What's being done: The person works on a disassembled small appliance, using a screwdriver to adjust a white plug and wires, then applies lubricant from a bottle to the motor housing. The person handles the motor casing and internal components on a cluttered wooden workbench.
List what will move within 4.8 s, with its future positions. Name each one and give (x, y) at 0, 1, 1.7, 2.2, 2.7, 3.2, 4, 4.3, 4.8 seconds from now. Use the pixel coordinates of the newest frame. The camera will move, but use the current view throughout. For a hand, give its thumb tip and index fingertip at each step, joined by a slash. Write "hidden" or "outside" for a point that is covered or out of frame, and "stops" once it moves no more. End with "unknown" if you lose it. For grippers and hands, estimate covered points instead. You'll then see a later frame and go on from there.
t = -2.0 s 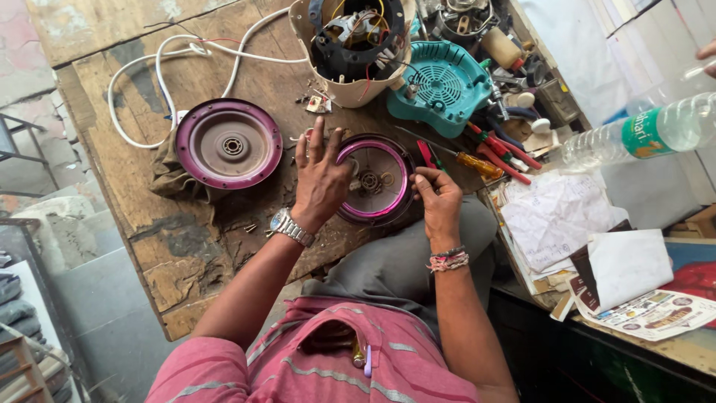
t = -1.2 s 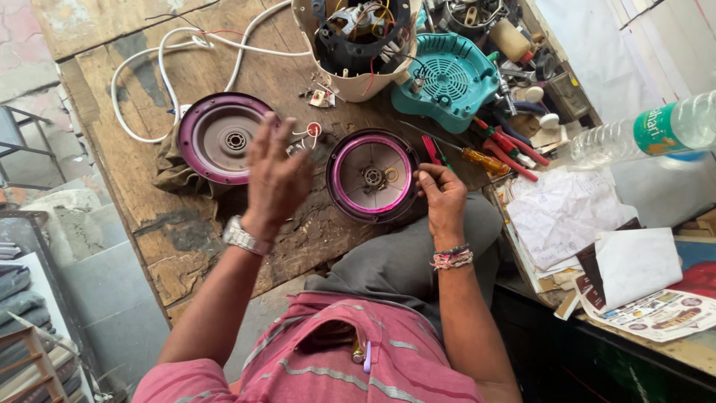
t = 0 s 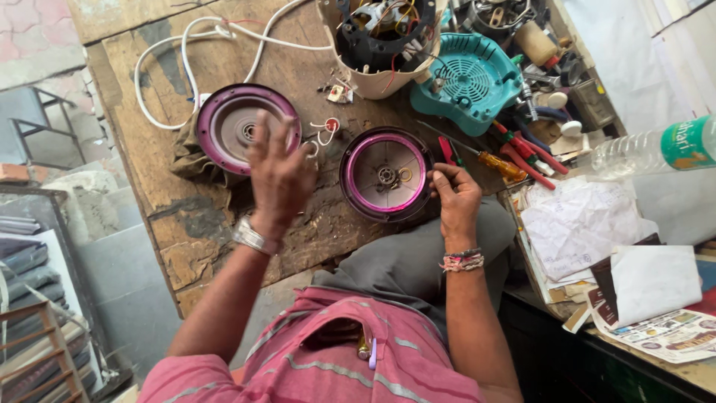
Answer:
white plastic part with ring clamp: hidden (314, 156) (360, 144) (344, 157) (352, 152) (314, 163) (329, 157) stops
left hand: (314, 155)/(312, 155) (307, 163)/(303, 169) (322, 152)/(320, 140) (338, 165)/(342, 163) (255, 189)/(248, 189) (198, 167)/(192, 176) (277, 166)/(271, 167) (374, 195)/(371, 180) (364, 207)/(361, 195)
right hand: (436, 174)/(436, 167) (429, 172)/(432, 164) (368, 161)/(375, 143) (360, 171)/(366, 152) (361, 168)/(371, 150) (329, 166)/(328, 143) (419, 177)/(426, 167) (407, 184)/(411, 171) (411, 176)/(411, 166)

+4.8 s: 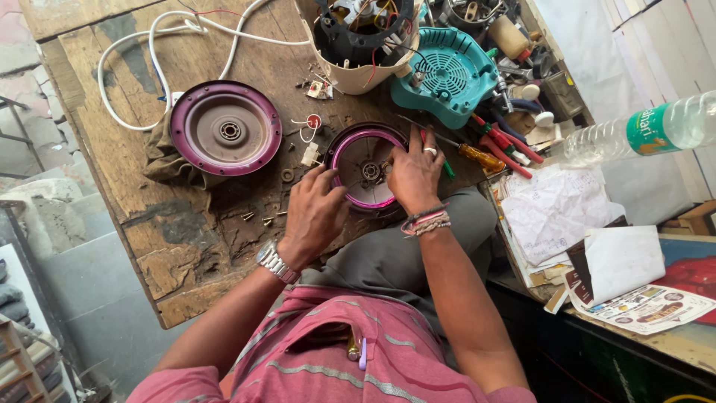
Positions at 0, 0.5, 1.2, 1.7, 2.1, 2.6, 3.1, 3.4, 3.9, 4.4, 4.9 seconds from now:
brownish ring washer: hidden hidden hidden hidden (388, 165) (409, 153) (436, 138) stops
left hand: (348, 204)/(345, 191) (347, 205)/(343, 191) (345, 207)/(342, 188) (341, 207)/(338, 183) (347, 208)/(345, 178) (347, 209)/(343, 181) (360, 204)/(356, 194) (361, 186)/(360, 179) (362, 181)/(358, 179) (301, 154)/(290, 155) (302, 214)/(293, 194)
right hand: (393, 171)/(392, 161) (396, 169)/(397, 155) (396, 166)/(397, 147) (395, 173)/(399, 160) (391, 177)/(388, 159) (405, 157)/(411, 150) (375, 183)/(382, 173) (383, 175)/(381, 171) (386, 175)/(384, 173) (379, 182)/(377, 179) (312, 181)/(312, 180)

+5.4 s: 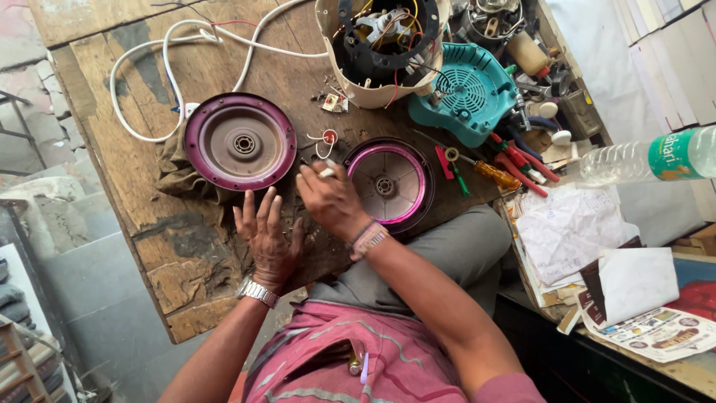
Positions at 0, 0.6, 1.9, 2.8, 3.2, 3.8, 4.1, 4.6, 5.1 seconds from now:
dark purple lid with bright magenta ring: (386, 185) (381, 182) (378, 176) (385, 166) stops
left hand: (299, 220)/(278, 197) (322, 227)/(320, 205) (326, 149)/(338, 154) (373, 210)/(366, 174) (369, 208)/(361, 183) (368, 207)/(359, 181) (363, 205)/(353, 182) (372, 223)/(365, 193) (373, 234)/(367, 201)
right hand: (304, 188)/(301, 179) (413, 174)/(432, 157) (421, 173)/(401, 171) (419, 172)/(424, 158) (365, 180)/(377, 160) (362, 185)/(375, 165) (384, 176)/(393, 164) (508, 102)/(527, 84) (516, 65)/(531, 38)

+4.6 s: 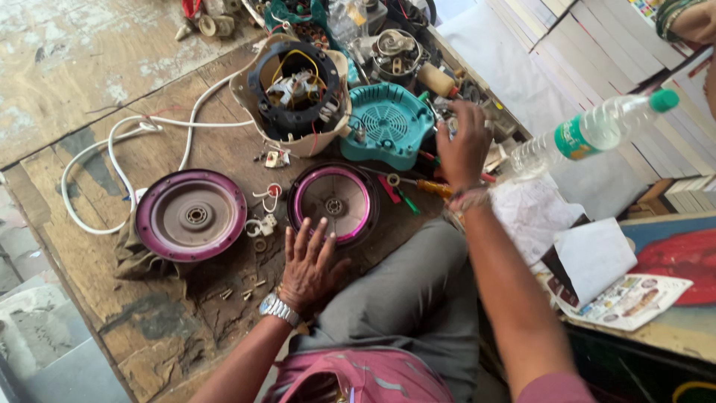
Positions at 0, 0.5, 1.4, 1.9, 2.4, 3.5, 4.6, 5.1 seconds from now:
yellowish oil bottle with red nozzle: (437, 81) (439, 79) (370, 188) stops
left hand: (346, 261)/(332, 233) (350, 271)/(336, 240) (355, 226)/(331, 198) (358, 226)/(334, 201) (359, 225)/(333, 192) (360, 228)/(337, 195) (362, 225)/(337, 194) (359, 227)/(335, 202)
right hand: (439, 121)/(450, 103) (442, 88)/(447, 64) (359, 198)/(377, 164) (360, 200)/(375, 168) (358, 202)/(370, 171) (359, 197)/(375, 167) stops

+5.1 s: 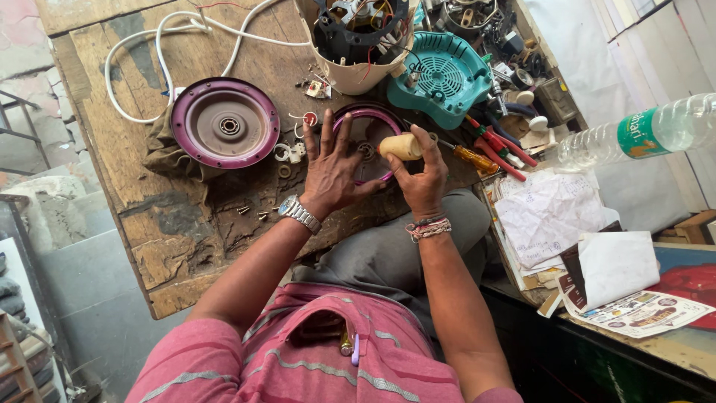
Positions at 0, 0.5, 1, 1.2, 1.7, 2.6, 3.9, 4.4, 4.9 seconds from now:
yellowish oil bottle with red nozzle: (401, 147) (397, 150) (399, 148) (400, 146) (400, 146) (401, 146) (403, 146) (410, 141) (427, 137)
left hand: (380, 185)/(362, 155) (381, 185)/(368, 143) (380, 185)/(368, 150) (383, 184)/(368, 144) (383, 183)/(369, 146) (384, 181)/(369, 140) (384, 182)/(369, 138) (381, 181)/(365, 142) (377, 183)/(362, 148)
right hand: (389, 156)/(413, 127) (386, 159)/(408, 129) (387, 156)/(408, 127) (388, 155)/(410, 127) (388, 155)/(410, 127) (388, 155)/(411, 127) (391, 153)/(414, 126) (397, 147)/(429, 122) (425, 135)/(448, 120)

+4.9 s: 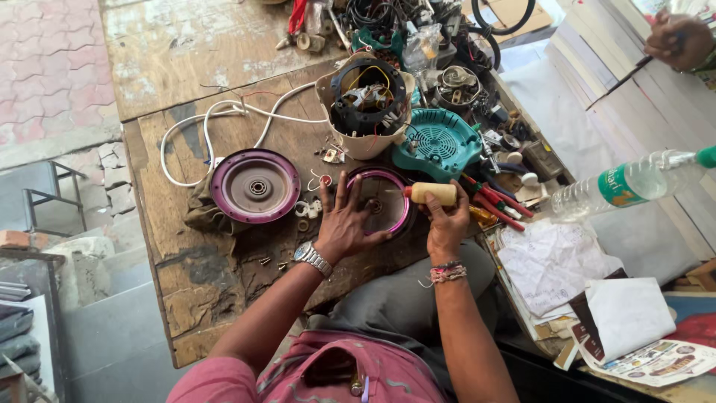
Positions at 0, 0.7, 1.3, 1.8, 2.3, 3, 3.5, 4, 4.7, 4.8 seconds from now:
yellowish oil bottle with red nozzle: (432, 194) (434, 194) (431, 194) (427, 196) (411, 201) (424, 198) (424, 196) (426, 195) (408, 197) (408, 197)
olive-brown rag: (209, 213) (209, 213) (209, 213) (209, 213) (209, 213) (209, 213) (232, 233) (236, 228) (221, 223) (220, 224)
left hand: (387, 237)/(373, 206) (391, 237)/(374, 200) (386, 237)/(375, 209) (385, 238)/(374, 207) (365, 242)/(356, 216) (339, 230)/(325, 202) (233, 195)/(176, 180) (226, 176)/(188, 158) (202, 168)/(178, 140) (204, 167)/(185, 143)
right hand: (430, 192)/(450, 178) (434, 192)/(453, 178) (431, 193)/(449, 179) (422, 198)/(448, 180) (397, 208)/(426, 183) (413, 201)/(442, 179) (416, 201)/(444, 180) (419, 199)/(445, 180) (396, 202)/(425, 181) (396, 202)/(426, 182)

